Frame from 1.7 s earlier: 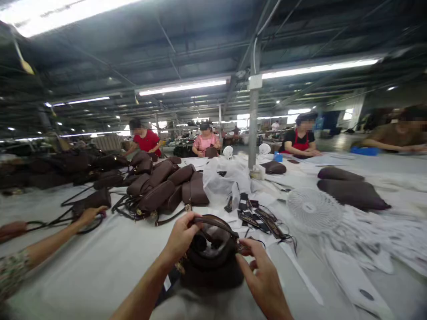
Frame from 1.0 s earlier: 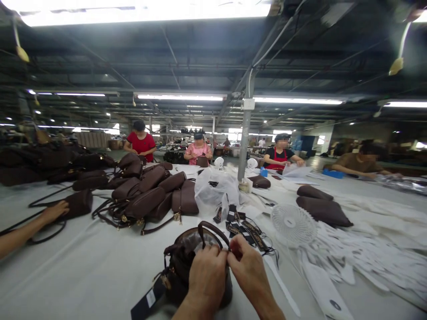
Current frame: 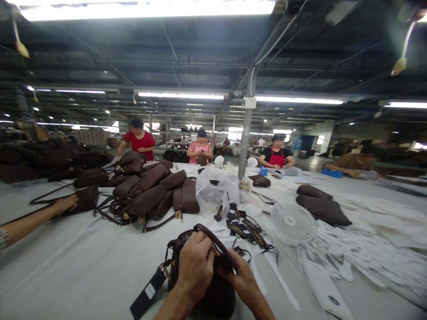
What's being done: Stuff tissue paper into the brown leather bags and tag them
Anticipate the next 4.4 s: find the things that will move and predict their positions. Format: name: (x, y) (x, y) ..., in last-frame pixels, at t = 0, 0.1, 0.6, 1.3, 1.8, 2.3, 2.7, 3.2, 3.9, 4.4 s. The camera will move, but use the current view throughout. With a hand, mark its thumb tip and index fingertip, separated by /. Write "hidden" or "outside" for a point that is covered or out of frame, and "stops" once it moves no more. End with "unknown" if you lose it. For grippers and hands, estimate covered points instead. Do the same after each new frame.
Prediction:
brown leather handbag: (204, 274) (209, 273) (218, 276) (224, 278) (222, 278) (229, 277) (229, 271) (212, 264) (209, 276) (204, 273)
left hand: (209, 248)/(214, 256) (207, 246)/(211, 254) (215, 251)/(219, 261) (226, 249)/(227, 262) (224, 245)/(226, 256) (221, 256)/(223, 269) (221, 261)/(224, 273) (205, 298)/(208, 260) (205, 299)/(212, 256) (199, 272)/(203, 267)
right hand: (221, 269)/(222, 266) (223, 267)/(223, 263) (234, 272)/(233, 269) (242, 264)/(237, 256) (240, 263)/(232, 257) (240, 257)/(239, 258) (238, 245)/(237, 246) (235, 246)/(235, 238) (214, 267)/(211, 272) (213, 259)/(209, 263)

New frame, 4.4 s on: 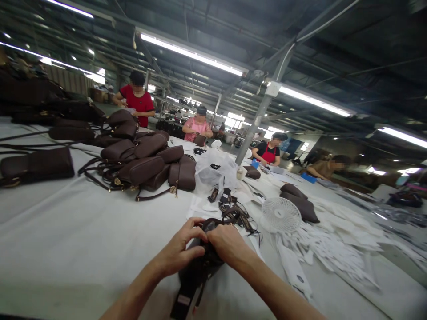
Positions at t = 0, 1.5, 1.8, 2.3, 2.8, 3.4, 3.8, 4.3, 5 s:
brown leather handbag: (206, 252) (219, 242) (222, 249) (216, 244) (219, 246) (218, 246) (218, 246) (216, 247) (222, 239)
left hand: (205, 251)/(208, 247) (212, 249)/(216, 239) (218, 255)/(222, 240) (211, 253)/(215, 245) (213, 252)/(215, 245) (213, 254)/(217, 249) (212, 253)/(213, 246) (213, 254)/(216, 242) (215, 245)/(213, 228)
right hand: (213, 239)/(208, 241) (233, 225)/(235, 229) (242, 229)/(237, 231) (224, 240)/(221, 238) (225, 243)/(220, 246) (223, 233)/(223, 236) (230, 235)/(223, 228) (226, 234)/(224, 243) (219, 238)/(212, 238)

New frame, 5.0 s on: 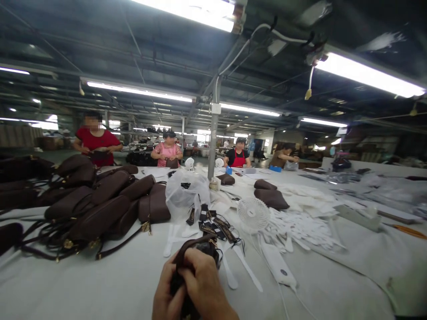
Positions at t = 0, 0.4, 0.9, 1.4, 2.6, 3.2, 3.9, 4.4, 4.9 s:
brown leather handbag: (190, 268) (199, 273) (197, 277) (180, 285) outside (167, 319) outside (185, 313) (188, 309)
left hand: (184, 279)/(183, 259) (189, 275)/(189, 262) (186, 287)/(187, 265) (164, 278)/(170, 266) (183, 305)/(186, 298) (144, 275)/(149, 282) outside/(162, 310) outside/(192, 295) outside/(194, 300)
right hand: (185, 269)/(177, 272) (219, 240)/(216, 239) (217, 238)/(220, 247) (197, 257)/(201, 269) (187, 297)/(187, 298) (190, 306)/(191, 305) (216, 267)/(210, 261) (211, 304)/(197, 277) (205, 288)/(200, 298)

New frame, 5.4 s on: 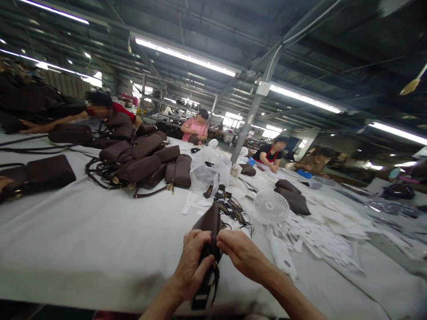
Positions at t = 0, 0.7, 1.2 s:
brown leather handbag: (207, 244) (205, 250) (206, 253)
left hand: (211, 258)/(216, 245) (222, 233)/(224, 237) (220, 237)/(222, 238)
right hand: (218, 241)/(223, 252) (220, 230)/(227, 240) (222, 249)/(229, 259)

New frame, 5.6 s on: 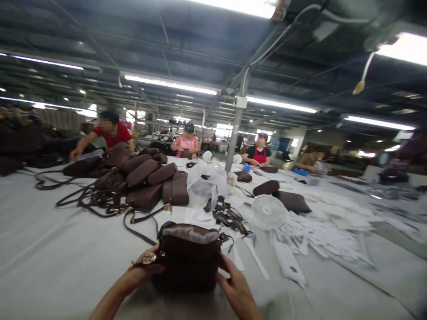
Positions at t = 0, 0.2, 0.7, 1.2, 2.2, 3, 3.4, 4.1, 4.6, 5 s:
brown leather handbag: (188, 260) (187, 264) (187, 261) (187, 258) (187, 258) (181, 270) (181, 274) stops
black hang tag with string: hidden hidden (222, 238) (233, 258) hidden (169, 258) (173, 265) stops
left hand: (164, 272)/(169, 252) (156, 276)/(161, 266) unknown
right hand: (219, 274)/(220, 255) (234, 269)/(228, 269) (235, 236)/(231, 236) (237, 237)/(241, 238) (167, 298)/(168, 303) (162, 245)/(166, 252) (164, 238)/(167, 245) (162, 237)/(165, 243) (159, 241)/(156, 245) (156, 241)/(155, 247)

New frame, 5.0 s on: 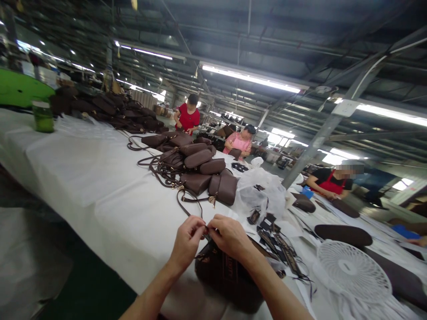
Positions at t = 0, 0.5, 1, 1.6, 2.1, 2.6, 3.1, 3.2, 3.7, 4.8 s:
brown leather handbag: (232, 276) (231, 275) (231, 275) (233, 276) (231, 270) (231, 270) (231, 270) (231, 270) (234, 278) (249, 276)
black hang tag with string: (230, 267) (230, 265) (229, 263) (216, 272) (208, 223) (195, 224) (196, 229) (196, 227) (198, 234) (208, 294)
left hand: (204, 227)/(207, 232) (208, 228)/(208, 230) (209, 233)/(206, 232) (203, 232)/(202, 229) (203, 222)/(200, 227) (191, 220)/(196, 224) (197, 221)/(195, 228) (197, 219)/(195, 226) (186, 218)/(184, 225) (243, 229)/(242, 227)
right hand: (211, 229)/(209, 234) (213, 228)/(210, 233) (216, 227)/(212, 229) (216, 259)/(213, 260) (210, 218)/(210, 224) (206, 224)/(201, 226) (201, 227)/(200, 231) (203, 227)/(201, 231) (226, 250)/(218, 220) (248, 236)/(249, 211)

